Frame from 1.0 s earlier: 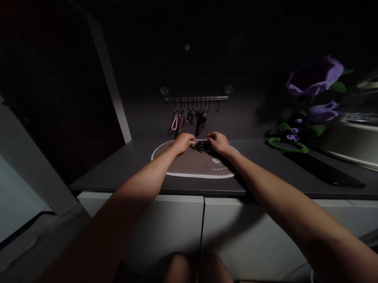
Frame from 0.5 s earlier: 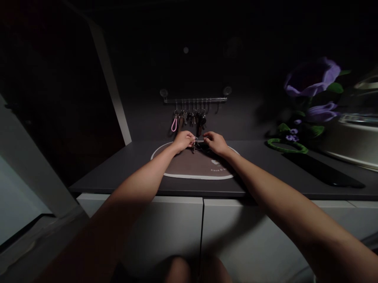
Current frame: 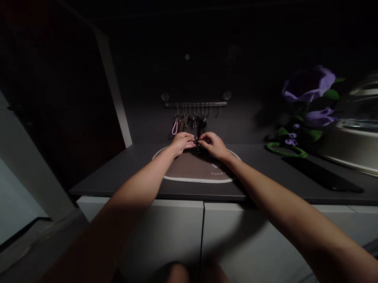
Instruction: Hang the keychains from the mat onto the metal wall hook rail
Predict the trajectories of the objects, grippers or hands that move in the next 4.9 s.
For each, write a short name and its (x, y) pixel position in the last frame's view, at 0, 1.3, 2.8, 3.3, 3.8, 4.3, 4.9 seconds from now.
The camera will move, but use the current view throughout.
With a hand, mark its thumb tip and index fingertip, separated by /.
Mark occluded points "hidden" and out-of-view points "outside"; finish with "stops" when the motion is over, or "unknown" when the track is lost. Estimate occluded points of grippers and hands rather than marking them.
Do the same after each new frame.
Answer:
keychain with dark key pouch: (197, 145) (200, 144) (205, 122) (204, 125) (205, 125) stops
left hand: (194, 137)/(194, 137) (200, 137)/(200, 138) (195, 141)/(197, 143) (193, 141)/(195, 143) (193, 142)/(195, 144) (195, 143)/(196, 144) (197, 145)/(199, 145)
right hand: (200, 141)/(200, 141) (203, 136)/(203, 137) (210, 113)/(209, 114) (208, 116)/(207, 117) (210, 115)/(210, 119) (217, 114)/(217, 115) (211, 136)/(211, 136)

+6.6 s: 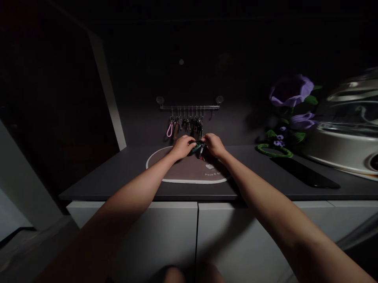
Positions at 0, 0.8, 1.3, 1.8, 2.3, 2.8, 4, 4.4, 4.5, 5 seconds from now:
keychain with black fob and brown loop: (199, 147) (200, 143) (196, 142) (199, 142) (199, 139) (204, 146) (206, 137) (211, 127) (210, 125) (207, 125)
left hand: (195, 144)/(196, 141) (198, 139)/(198, 134) (194, 134)/(195, 132) (196, 141)/(195, 132) (193, 137)/(194, 133) (196, 137)/(197, 135) (195, 132)/(194, 132) (193, 135)/(195, 136) stops
right hand: (203, 139)/(201, 141) (204, 130)/(201, 132) (197, 139)/(197, 138) (203, 133)/(203, 135) (205, 130)/(204, 133) (204, 131)/(204, 133) (208, 124)/(208, 127) (212, 116)/(213, 117) (210, 115)/(210, 116) (208, 115)/(208, 118)

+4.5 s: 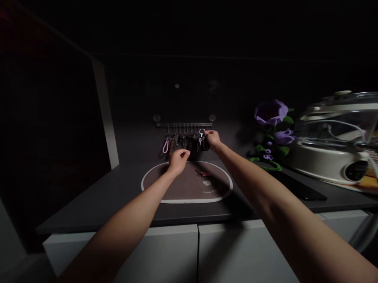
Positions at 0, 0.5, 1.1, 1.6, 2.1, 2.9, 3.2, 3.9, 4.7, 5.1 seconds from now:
keychain with red tag: (203, 174) (203, 174) (203, 174) (203, 174) (203, 174) (199, 170) (197, 168) (199, 165) (211, 153) (213, 138)
left hand: (189, 152)/(190, 153) (187, 152)/(189, 153) (187, 153)/(189, 154) (193, 161)/(194, 161) (199, 174)/(200, 174) (193, 163)/(195, 165) (191, 158)/(193, 160) (196, 159)/(195, 160) (191, 161)/(192, 162) (191, 162)/(193, 164)
right hand: (203, 132)/(204, 133) (201, 131)/(202, 134) (202, 134)/(202, 136) (204, 147)/(205, 149) (200, 168)/(202, 169) (199, 165)/(198, 163) (198, 163)/(197, 161) (200, 160)/(200, 160) (210, 146)/(212, 148) (211, 133)/(213, 135)

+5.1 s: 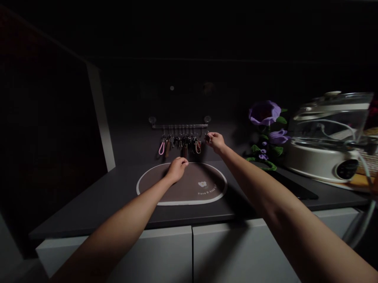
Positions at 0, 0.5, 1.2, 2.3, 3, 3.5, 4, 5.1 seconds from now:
keychain with pink loop strap: (162, 147) (162, 147) (162, 147) (162, 147) (176, 144) (181, 140) hidden (159, 173)
keychain with brown leather strap: (168, 148) (168, 148) (168, 148) (168, 148) hidden hidden hidden (153, 183)
keychain with dark key pouch: (191, 147) (191, 147) (191, 147) (191, 147) (191, 145) (190, 142) (189, 134) hidden
keychain with red tag: (209, 139) (208, 152) (207, 172) stops
bunch of keys with dark fobs and brown pouch: (181, 143) (181, 143) (181, 143) (181, 143) (184, 142) (185, 138) (185, 130) (176, 185)
left hand: (186, 163)/(188, 165) (186, 163)/(188, 165) (186, 157)/(183, 144) (167, 156)/(154, 142) (179, 133)/(175, 136) (173, 129)/(177, 133) unknown

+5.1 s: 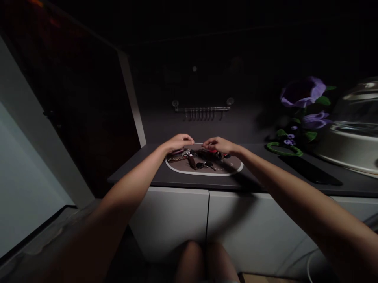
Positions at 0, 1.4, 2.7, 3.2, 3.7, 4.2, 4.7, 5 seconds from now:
keychain with pink loop strap: (187, 152) (187, 152) (187, 152) (184, 146) (186, 146) (189, 144) (190, 150) (188, 151)
left hand: (194, 143)/(192, 142) (185, 137)/(186, 138) (182, 142)/(185, 141) (183, 138)/(185, 136) (185, 139)/(187, 137) (184, 140)/(187, 138) (190, 141)/(190, 140) (189, 140)/(188, 140)
right hand: (206, 146)/(205, 148) (196, 137)/(196, 134) (193, 145)/(191, 145) (188, 143)/(186, 141) (188, 142)/(188, 142) (194, 136)/(193, 138) stops

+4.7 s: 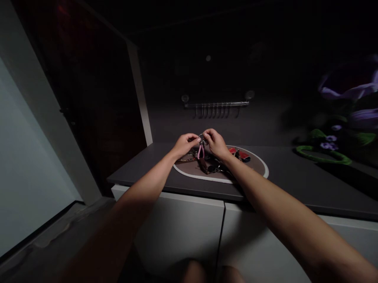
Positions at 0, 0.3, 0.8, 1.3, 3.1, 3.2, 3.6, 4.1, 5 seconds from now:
keychain with pink loop strap: (201, 149) (199, 150) (199, 149) (197, 137) (194, 125) stops
left hand: (201, 140)/(200, 138) (200, 138)/(199, 139) (199, 136)/(197, 137) (189, 133)/(190, 135) (184, 134)/(186, 138) (184, 134)/(187, 138) (190, 140)/(193, 139) (196, 149)/(198, 147) (195, 143)/(194, 143)
right hand: (205, 134)/(204, 136) (203, 134)/(202, 135) (201, 136)/(202, 138) (203, 124)/(206, 127) (199, 117)/(199, 118) (198, 117)/(199, 118) (203, 122)/(204, 119) (207, 143)/(204, 139) (205, 146)/(202, 144)

